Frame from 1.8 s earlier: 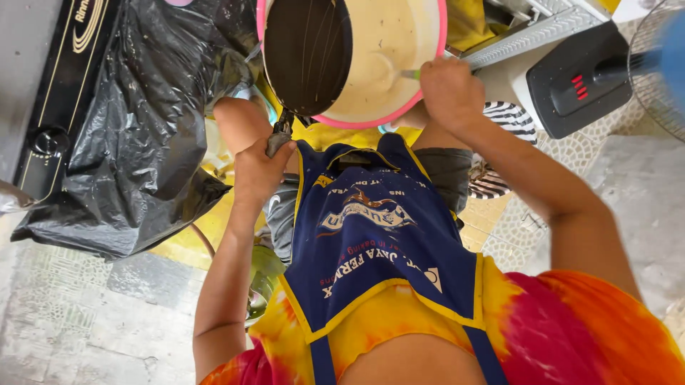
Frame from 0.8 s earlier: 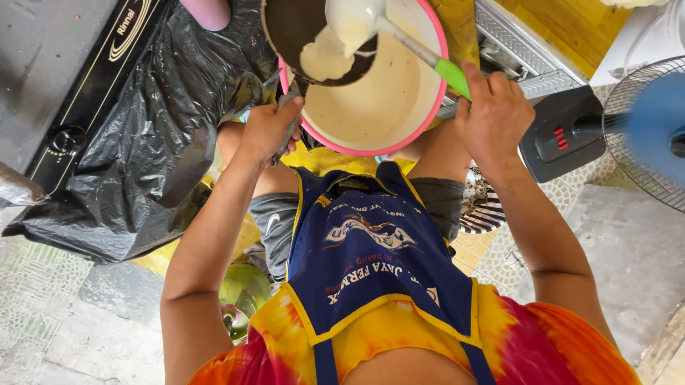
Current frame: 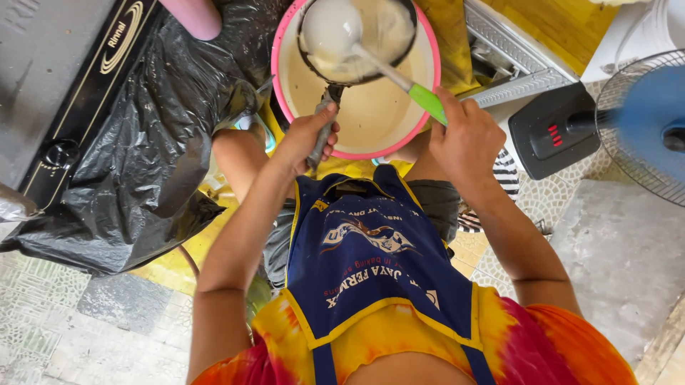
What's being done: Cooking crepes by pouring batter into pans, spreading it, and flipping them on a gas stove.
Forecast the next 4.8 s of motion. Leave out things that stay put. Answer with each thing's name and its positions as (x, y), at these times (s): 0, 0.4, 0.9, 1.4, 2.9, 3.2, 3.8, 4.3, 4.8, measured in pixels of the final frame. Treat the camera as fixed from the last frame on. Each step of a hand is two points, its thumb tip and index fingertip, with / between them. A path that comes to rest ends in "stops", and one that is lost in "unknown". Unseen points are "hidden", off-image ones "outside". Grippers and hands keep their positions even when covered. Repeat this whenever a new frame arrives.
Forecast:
black crepe pan with wrapped handle: (358, 37) (377, 70) (385, 62) (377, 56) (347, 63) (332, 57) (311, 67) (229, 94) (196, 86)
ladle with green handle: (380, 66) (405, 63) (419, 51) (423, 59) (394, 144) (398, 144) (406, 146) stops
left hand: (333, 104)/(336, 129) (344, 139)/(334, 154) (346, 148)/(341, 162) (343, 143)/(339, 158) (307, 146)/(293, 143) (313, 154)/(305, 159) (315, 170)/(312, 176) (278, 218)/(274, 217) (274, 216)/(270, 219)
right hand: (441, 119)/(440, 91) (449, 116)/(453, 94) (460, 114)/(471, 90) (470, 118)/(477, 96) (394, 158)/(402, 130) (238, 174)/(224, 165) (200, 264)/(196, 263) (317, 219)/(315, 211) (322, 208)/(318, 199)

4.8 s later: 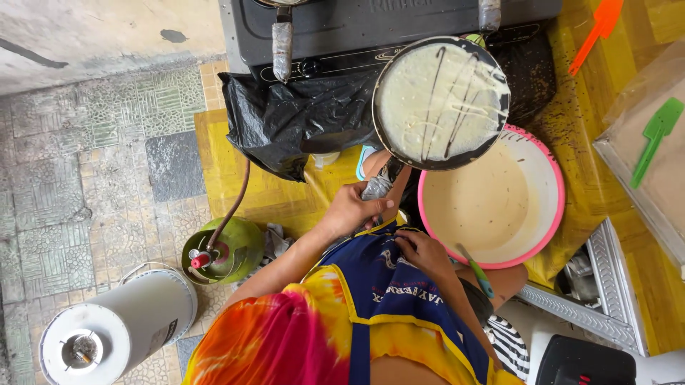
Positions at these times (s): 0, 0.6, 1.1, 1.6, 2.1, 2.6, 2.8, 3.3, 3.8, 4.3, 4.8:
black crepe pan with wrapped handle: (441, 104) (430, 98) (416, 91) (414, 93) (413, 94) (407, 93) (403, 91) (388, 88) (340, 90) (331, 48) (342, 50)
black crepe pan with wrapped handle: (489, 14) (489, 14) (489, 14) (489, 14) (489, 14) (489, 14) (489, 14) (489, 14) (489, 14) (489, 14) outside
left hand: (388, 207)/(382, 206) (386, 197)/(378, 197) (380, 192)/(370, 194) (379, 191)/(369, 194) (379, 191)/(370, 194) (375, 189)/(366, 192) (373, 187)/(364, 189) (362, 182)/(354, 186) (336, 178)/(329, 186) (332, 147)/(320, 155) (341, 143)/(332, 150)
right hand: (396, 239)/(395, 231) (396, 235)/(394, 229) (395, 236)/(394, 228) (395, 234)/(394, 228) (394, 234)/(393, 227) (392, 234)/(391, 227) (391, 233)/(390, 226) (470, 185)/(457, 193) (518, 4)/(500, 17) outside outside/(474, 7)

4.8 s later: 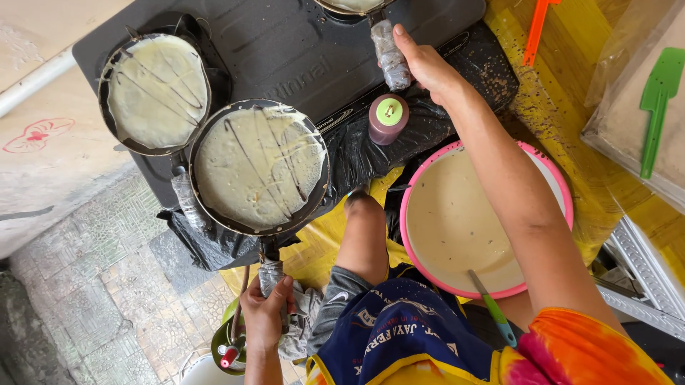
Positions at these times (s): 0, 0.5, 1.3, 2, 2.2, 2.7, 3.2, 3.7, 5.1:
black crepe pan with wrapped handle: (259, 167) (325, 12) (357, 100) stops
black crepe pan with wrapped handle: (353, 4) (523, 6) outside outside outside (658, 160) (240, 181) (428, 221) (268, 195)
squeeze bottle with lime cap: (387, 119) (387, 119) (387, 119) (387, 119) (387, 119) (387, 119) (387, 119) (515, 282) (391, 140)
left hand: (290, 278)/(283, 289) (330, 86)/(322, 101) (292, 57)/(300, 58) (331, 183)/(323, 191) (338, 186)/(331, 192) (545, 289)/(541, 242) (309, 305)/(297, 305) (396, 303)/(379, 313) (312, 331)/(308, 324)
right hand: (397, 27)/(380, 67) (515, 103)/(501, 94) outside outside outside (673, 249)/(649, 248) (382, 161)/(447, 125) (470, 285)/(508, 241) (374, 156)/(426, 110)

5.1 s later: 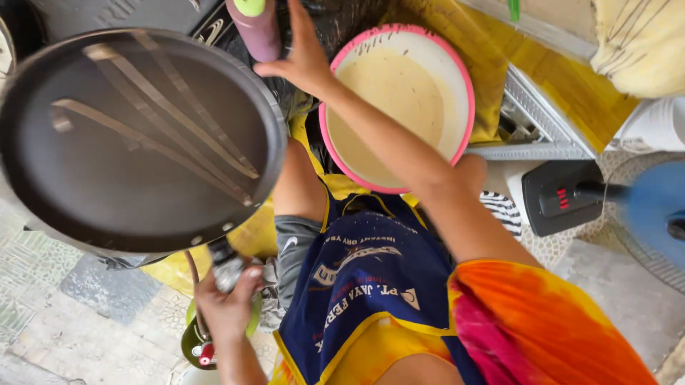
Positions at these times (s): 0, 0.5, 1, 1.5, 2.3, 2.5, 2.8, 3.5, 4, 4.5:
black crepe pan with wrapped handle: (141, 141) (364, 123) (377, 100) (374, 87) (424, 104) (423, 131) (431, 127) (411, 115) (413, 127) (409, 109)
ladle with green handle: hidden (440, 166) (475, 148) (456, 110) (442, 130) (461, 125) (476, 123) (459, 158) (430, 181) hidden
left hand: (255, 268)/(248, 263) (339, 208)/(322, 217) (334, 162)/(314, 155) (351, 143)/(336, 162) (390, 152)/(383, 171) (394, 177)/(379, 186) (389, 192)/(375, 199) (342, 180)/(331, 177) (337, 177)/(337, 170) (371, 187)/(370, 199)
right hand: (256, 70)/outside (453, 175)/(457, 181) (537, 186)/(521, 157) (508, 165)/(508, 135) (489, 183)/(492, 158) (495, 180)/(504, 159) (503, 181)/(515, 160) (487, 195)/(489, 181) (443, 198)/(446, 186) (249, 199)/(236, 183)

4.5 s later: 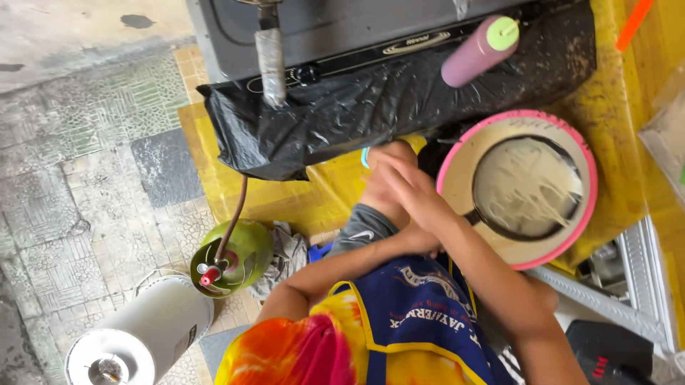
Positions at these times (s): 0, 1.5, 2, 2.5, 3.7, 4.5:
black crepe pan with wrapped handle: (527, 188) hidden hidden (241, 71) stops
black crepe pan with wrapped handle: (260, 3) outside outside outside (511, 194) (518, 181)
squeeze bottle with lime cap: (478, 52) (478, 52) (478, 52) (478, 52) (560, 267) (616, 230)
left hand: (448, 230)/(439, 239) (292, 136)/(298, 155) (372, 145)/(379, 170) (543, 217)/(538, 195) (445, 248)/(425, 249) (444, 244)/(430, 246)
right hand: (382, 170)/(375, 151) outside outside outside (527, 257)/(555, 228) (604, 216)/(635, 205)

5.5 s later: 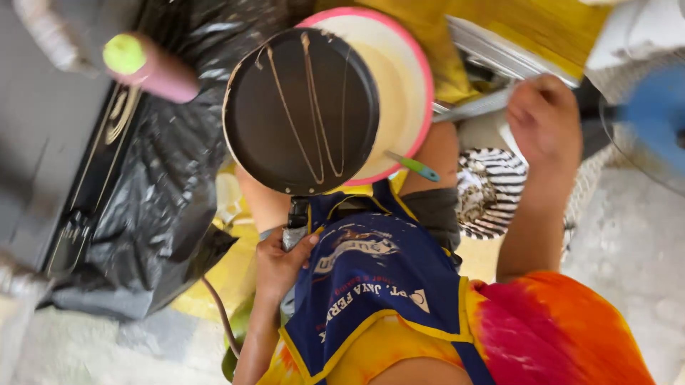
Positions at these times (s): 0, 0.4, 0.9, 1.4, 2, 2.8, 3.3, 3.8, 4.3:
black crepe pan with wrapped handle: (301, 111) (343, 78) (302, 77) (301, 121) (315, 107) (296, 93) (350, 114) (365, 105) (373, 106)
ladle with green handle: (408, 164) (408, 164) (392, 158) (401, 128) (407, 127) (364, 94) (385, 102) (429, 99) (415, 83)
left hand: (313, 236)/(303, 249) (348, 213)/(335, 208) (321, 184)/(311, 198) (303, 199)/(295, 218) (298, 171)/(288, 190) (313, 182)/(319, 190) (331, 160)/(329, 178) (340, 189)/(334, 200) (342, 188)/(340, 200)
right hand: (506, 98)/(524, 106) (517, 161)/(516, 162) (404, 173)/(407, 149) (432, 133)/(429, 137) (462, 146)/(459, 121) (433, 131)/(422, 108) (437, 144)/(438, 121) (471, 149)/(477, 125) (458, 135)/(467, 113)

